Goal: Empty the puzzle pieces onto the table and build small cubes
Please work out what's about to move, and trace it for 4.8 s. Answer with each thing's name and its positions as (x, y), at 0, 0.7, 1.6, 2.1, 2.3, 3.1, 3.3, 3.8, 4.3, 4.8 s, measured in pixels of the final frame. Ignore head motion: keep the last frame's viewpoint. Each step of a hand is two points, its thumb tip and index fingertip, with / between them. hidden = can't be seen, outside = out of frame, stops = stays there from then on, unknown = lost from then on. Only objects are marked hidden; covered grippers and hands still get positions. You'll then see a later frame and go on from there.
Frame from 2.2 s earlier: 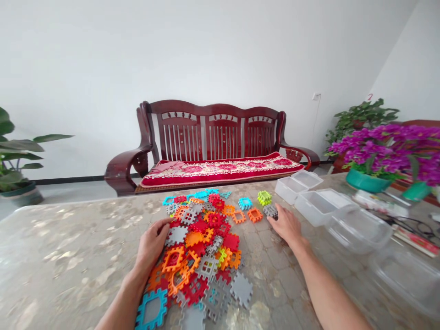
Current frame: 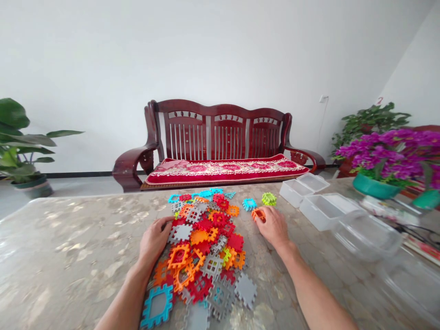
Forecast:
orange window puzzle piece: (233, 211) (233, 211) (233, 213) (231, 211) (231, 213) (247, 229) (249, 232) (248, 234) (259, 211) (258, 212)
right hand: (259, 216)/(258, 211) (236, 215)/(235, 216) (242, 209)/(238, 211) (238, 214)/(233, 213) (241, 217)/(233, 213) (248, 227)/(244, 218) (252, 234)/(248, 220) (252, 240)/(251, 223) (262, 215)/(263, 201) (257, 216)/(256, 204)

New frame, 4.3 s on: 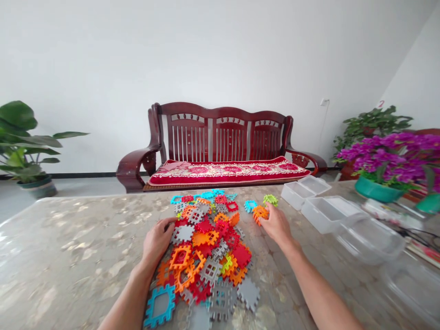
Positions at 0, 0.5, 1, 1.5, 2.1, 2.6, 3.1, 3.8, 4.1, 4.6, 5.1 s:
solid orange puzzle piece: (234, 219) (234, 219) (235, 220) (255, 233) (256, 236) (261, 213) (260, 213) hidden hidden hidden (260, 214)
right hand: (263, 217)/(265, 203) (259, 217)/(258, 206) (239, 219)/(232, 212) (257, 224)/(250, 222) (257, 243)/(257, 232) (262, 218)/(267, 206) (260, 213)/(265, 202) (251, 211)/(253, 194) (250, 210)/(252, 193) (242, 210)/(243, 202) (242, 233)/(240, 234)

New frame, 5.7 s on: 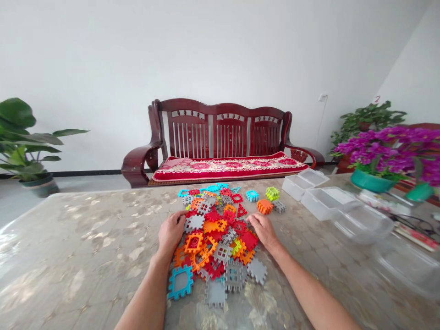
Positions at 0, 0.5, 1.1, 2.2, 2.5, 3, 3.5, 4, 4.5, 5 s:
solid red puzzle piece: (249, 239) (249, 239) (249, 239) (249, 239) (249, 239) (249, 239) (249, 239) (249, 237) (271, 217) (276, 217)
right hand: (249, 217)/(246, 222) (249, 217)/(247, 222) (263, 211)/(260, 212) (271, 209)/(268, 204) (270, 210)/(266, 203) (272, 213)/(271, 209) (258, 246)/(248, 231) (253, 241)/(247, 233) (276, 224)/(271, 212) (273, 223)/(273, 213)

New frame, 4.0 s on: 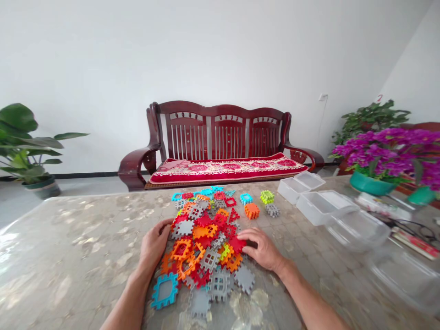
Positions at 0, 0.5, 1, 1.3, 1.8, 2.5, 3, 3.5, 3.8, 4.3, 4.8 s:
solid red puzzle piece: (238, 244) (261, 223) (267, 223) (267, 224) (268, 223) (268, 223) (268, 223) (268, 223) (268, 223) hidden hidden
red window puzzle piece: hidden (230, 231) (230, 231) (230, 231) (231, 231) (247, 224) (245, 228) (264, 216) (268, 221) stops
right hand: (243, 247)/(237, 239) (267, 230)/(264, 218) (266, 228)/(266, 218) (263, 228)/(260, 221) (233, 232)/(234, 228) (250, 227)/(248, 225) (247, 235)/(245, 224) (263, 221)/(265, 211) (269, 223)/(273, 214) (265, 227)/(271, 216) (262, 219)/(263, 213)

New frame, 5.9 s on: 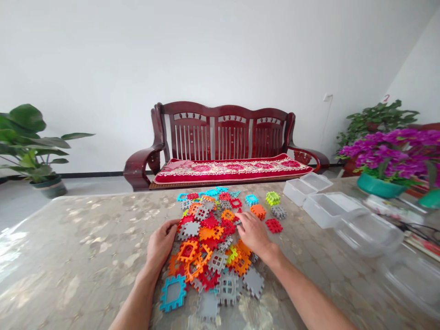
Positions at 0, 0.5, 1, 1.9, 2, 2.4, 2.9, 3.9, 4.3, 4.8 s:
solid red puzzle piece: (228, 226) (228, 226) (227, 225) (229, 224) (229, 225) (229, 225) (228, 224) (280, 219) (273, 222) (274, 223)
right hand: (240, 225)/(234, 214) (232, 234)/(228, 217) (229, 231)/(227, 217) (242, 224)/(234, 216) (241, 226)/(234, 216) (229, 234)/(225, 218) (233, 227)/(224, 218) (278, 221)/(282, 214) (270, 225)/(277, 214) (272, 225)/(276, 216)

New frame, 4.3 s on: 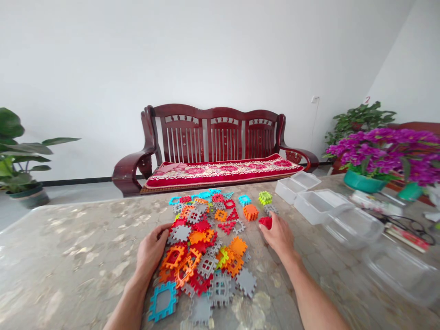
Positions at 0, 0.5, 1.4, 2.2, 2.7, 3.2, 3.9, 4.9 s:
left hand: (168, 231)/(172, 227) (167, 230)/(172, 226) (169, 230)/(173, 226) (201, 262)/(199, 226) (218, 284)/(224, 247) (193, 226)/(191, 211) (183, 223)/(183, 215) (171, 231)/(174, 226)
right hand: (263, 224)/(269, 213) (264, 224)/(268, 215) (262, 225)/(265, 213) (227, 318)/(212, 259) (231, 248)/(222, 236) (235, 221)/(227, 217) (235, 224)/(229, 223) (223, 245)/(218, 243)

